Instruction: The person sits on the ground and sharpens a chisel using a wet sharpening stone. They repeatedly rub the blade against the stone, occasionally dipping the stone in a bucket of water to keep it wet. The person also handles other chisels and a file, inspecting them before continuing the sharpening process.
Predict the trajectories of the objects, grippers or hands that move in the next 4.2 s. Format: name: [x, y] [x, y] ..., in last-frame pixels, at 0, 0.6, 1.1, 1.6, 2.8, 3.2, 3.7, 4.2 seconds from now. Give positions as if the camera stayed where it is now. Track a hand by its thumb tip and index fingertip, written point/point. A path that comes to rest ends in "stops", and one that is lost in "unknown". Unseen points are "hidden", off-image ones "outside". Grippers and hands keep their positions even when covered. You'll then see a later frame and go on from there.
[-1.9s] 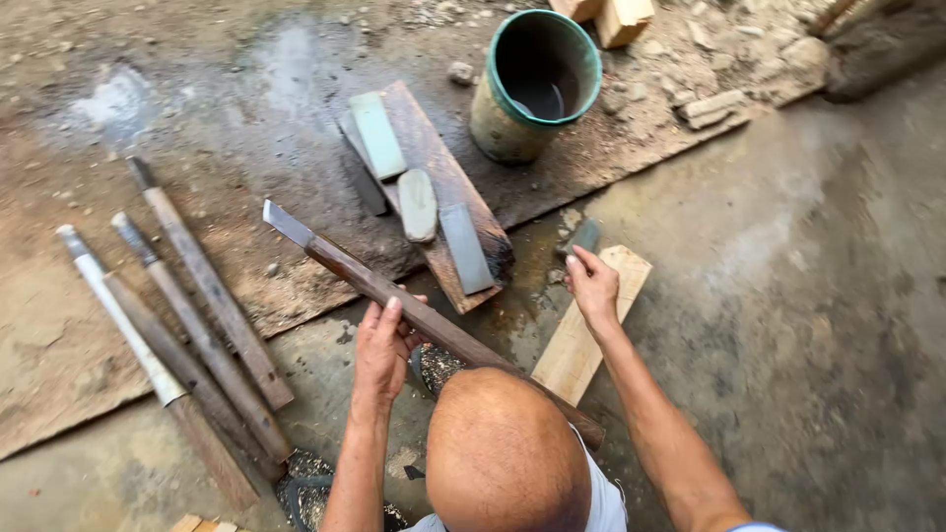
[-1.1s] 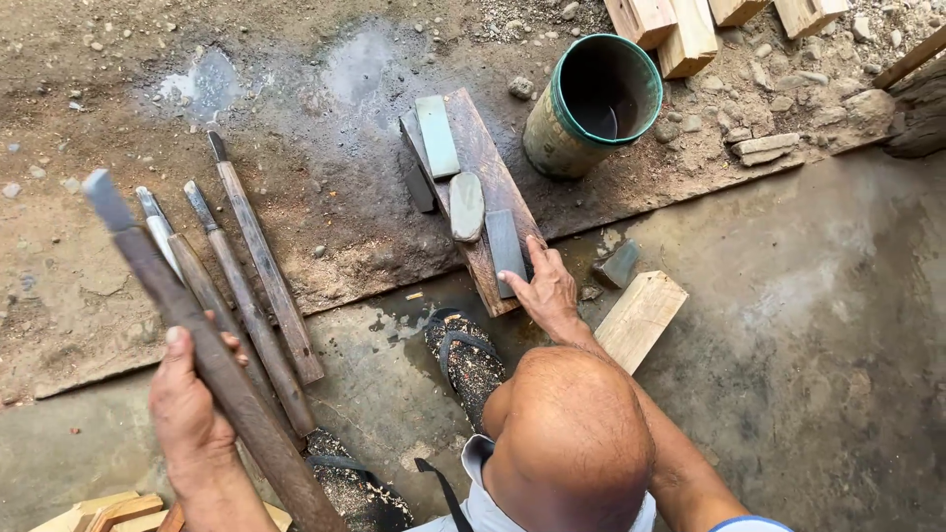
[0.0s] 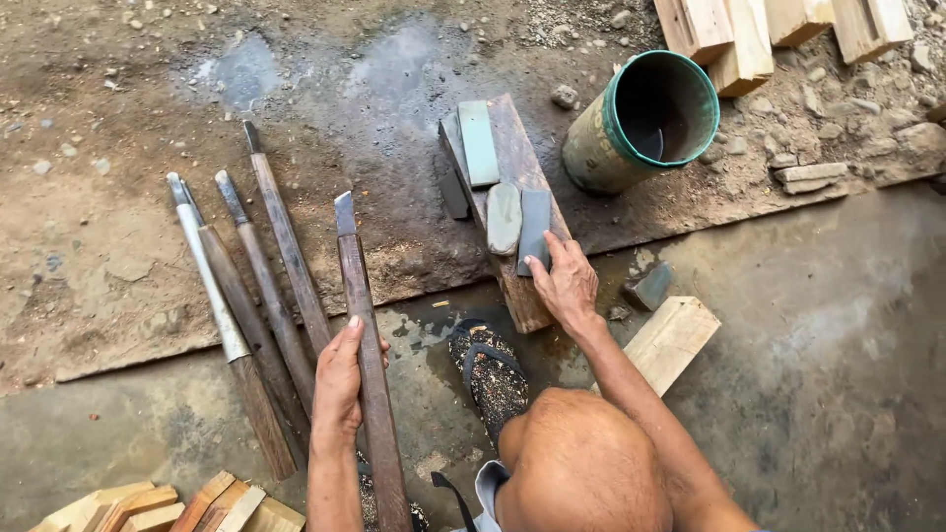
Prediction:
long flat chisel with dark wooden handle: [370, 362] [375, 342] [385, 336] [404, 346] [425, 363] [472, 345] [512, 324] [510, 342]
oval grey-green sharpening stone: [504, 217] [504, 217] [504, 217] [512, 213] [519, 208] [563, 248] [561, 221] [561, 221]
flat blue-grey rectangular sharpening stone: [534, 231] [550, 202] [550, 202] [550, 202] [538, 154] stops
left hand: [354, 321]/[378, 338] [362, 314]/[384, 331] [374, 306]/[395, 326] [395, 311]/[414, 329] [417, 322]/[433, 339] [467, 330]/[479, 352] [505, 337]/[515, 335] [514, 325]/[525, 340]
right hand: [530, 260]/[549, 232] [449, 190]/[430, 165] [475, 173]/[481, 139] [506, 232]/[533, 192] [499, 223]/[533, 185] [563, 233]/[594, 202] [648, 108]/[660, 105] [585, 146]/[589, 169]

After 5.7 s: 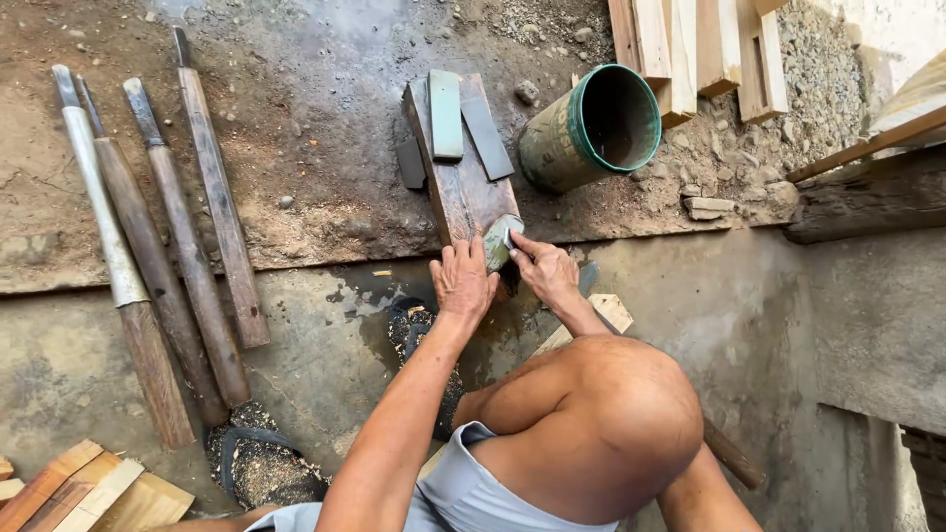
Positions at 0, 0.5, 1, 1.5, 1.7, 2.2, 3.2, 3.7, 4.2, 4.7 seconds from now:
long flat chisel with dark wooden handle: [613, 334] [493, 261] hidden hidden hidden hidden [542, 222] [565, 333] [629, 335] [775, 490]
oval grey-green sharpening stone: [501, 241] [503, 246] [496, 256] [504, 237] [509, 238] [504, 253] [509, 244] [514, 253] stops
left hand: [494, 276]/[475, 237] [494, 287]/[471, 245] [488, 288]/[466, 250] [495, 278]/[474, 249] [494, 277]/[479, 252] [498, 289]/[479, 255] [501, 291]/[483, 260] stops
right hand: [512, 252]/[514, 232] [501, 272]/[491, 243] [501, 275]/[495, 245] [509, 260]/[505, 230] [513, 263]/[510, 240] [513, 271]/[510, 244] [542, 238]/[546, 215] [561, 259]/[573, 235] [538, 266]/[539, 248] [527, 270]/[522, 252]

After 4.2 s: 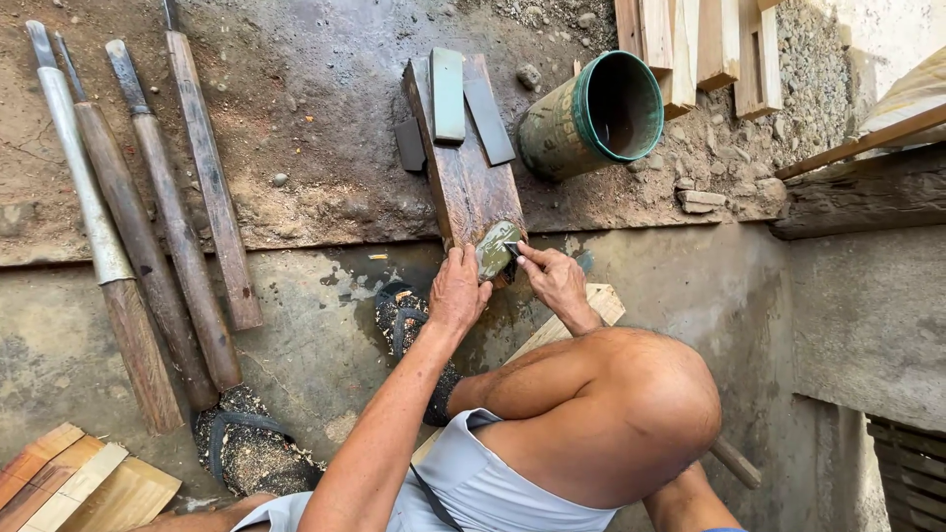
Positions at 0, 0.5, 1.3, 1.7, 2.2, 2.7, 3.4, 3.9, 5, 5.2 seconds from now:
long flat chisel with dark wooden handle: [609, 328] [747, 474] [757, 469] [765, 447] [766, 444] [768, 429] [564, 314] hidden hidden hidden
right hand: [521, 259]/[521, 241] [510, 263]/[505, 245] [510, 270]/[508, 253] [520, 253]/[515, 239] [518, 256]/[515, 240] [516, 259]/[510, 244] [518, 253]/[518, 229] [498, 274]/[489, 246] [505, 262]/[496, 238] [495, 276]/[488, 251]

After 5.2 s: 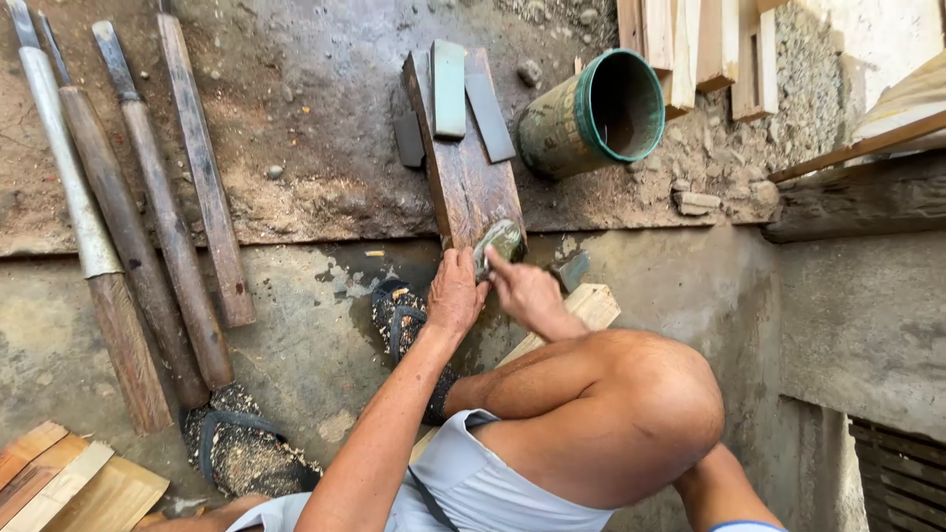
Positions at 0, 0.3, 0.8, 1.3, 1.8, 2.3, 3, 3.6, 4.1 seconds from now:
long flat chisel with dark wooden handle: hidden [581, 299] [530, 238] [749, 449] [621, 311] [622, 311] [602, 298] [515, 237] [511, 232]
right hand: [495, 274]/[489, 247] [552, 232]/[552, 207] [528, 252]/[532, 221] [515, 253]/[517, 241] [520, 241]/[520, 232] [515, 248]/[513, 241] [553, 229]/[555, 204] [516, 250]/[515, 226] [512, 251]/[507, 229]

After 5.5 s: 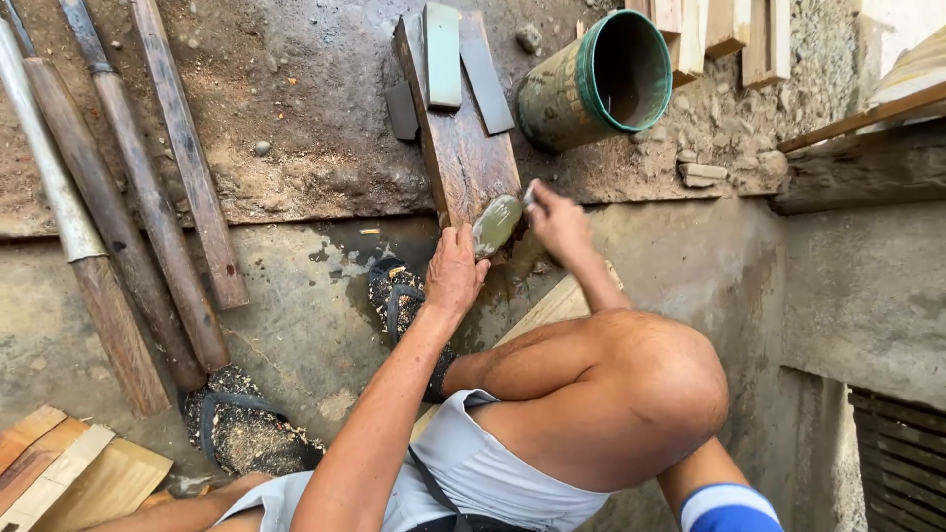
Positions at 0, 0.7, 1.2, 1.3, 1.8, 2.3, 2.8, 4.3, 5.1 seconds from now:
long flat chisel with dark wooden handle: [531, 194] [532, 219] [620, 302] [611, 301] [627, 299] [612, 299] [603, 286] [511, 217] [518, 209]
right hand: [532, 209]/[531, 186] [528, 234]/[536, 203] [518, 229]/[520, 212] [513, 243]/[514, 225] [517, 222]/[517, 212] [506, 232]/[507, 219] [553, 222]/[548, 206] [513, 229]/[512, 201] [518, 217]/[517, 191]

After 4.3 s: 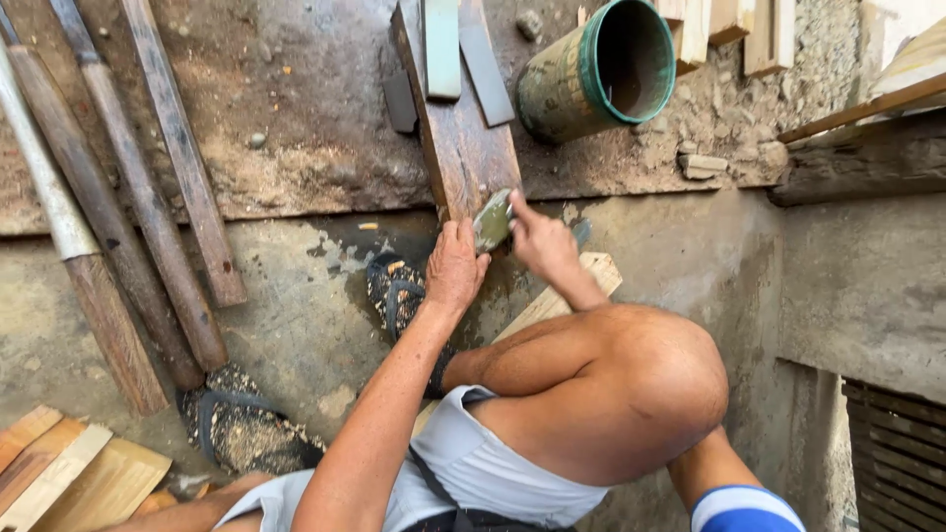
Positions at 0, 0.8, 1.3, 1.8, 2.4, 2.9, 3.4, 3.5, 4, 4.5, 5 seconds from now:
long flat chisel with dark wooden handle: [511, 210] [519, 202] [562, 282] [527, 212] [608, 300] [751, 420] [666, 312] [558, 185] [545, 302] [546, 287] [551, 293]
left hand: [486, 258]/[469, 223] [487, 259]/[469, 225] [485, 258]/[466, 220] [485, 259]/[467, 221] [487, 259]/[469, 218] [486, 256]/[467, 214] [484, 257]/[467, 220] [488, 259]/[468, 215] [538, 289]/[540, 270] [554, 292]/[548, 270] [555, 292]/[542, 269]
right hand: [513, 222]/[512, 193] [518, 210]/[518, 183] [551, 202]/[554, 179] [532, 220]/[535, 194] [507, 243]/[503, 223] [517, 232]/[513, 220] [556, 198]/[555, 190] [563, 195]/[559, 185] [543, 263]/[531, 282] [551, 266]/[539, 289] [547, 265]/[531, 277]

